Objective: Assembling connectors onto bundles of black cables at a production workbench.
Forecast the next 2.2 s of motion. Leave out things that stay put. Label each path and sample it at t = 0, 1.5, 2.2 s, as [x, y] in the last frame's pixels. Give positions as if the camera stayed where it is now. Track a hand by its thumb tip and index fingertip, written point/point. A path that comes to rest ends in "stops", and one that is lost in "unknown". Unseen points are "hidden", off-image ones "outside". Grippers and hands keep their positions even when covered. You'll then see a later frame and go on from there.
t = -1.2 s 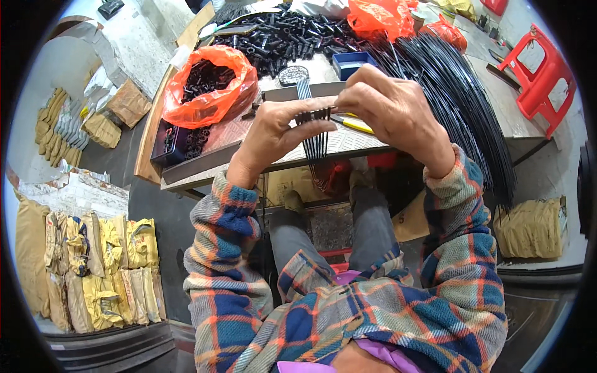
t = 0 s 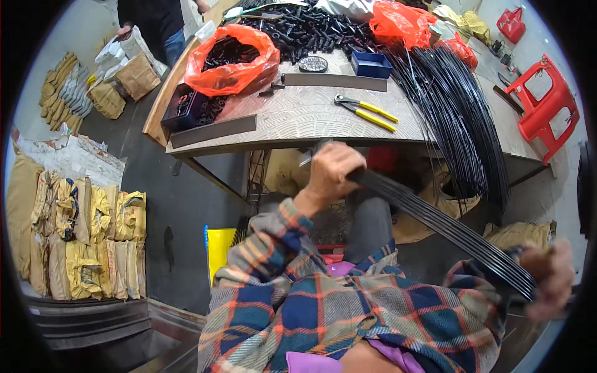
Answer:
bundle of black cables with connectors: [438, 222] [332, 235] [327, 229]
left hand: [362, 177]/[363, 164] [339, 225]/[349, 224] [326, 181]/[331, 187]
right hand: [516, 315]/[522, 318] [341, 258]/[335, 253] [353, 41]/[359, 40]

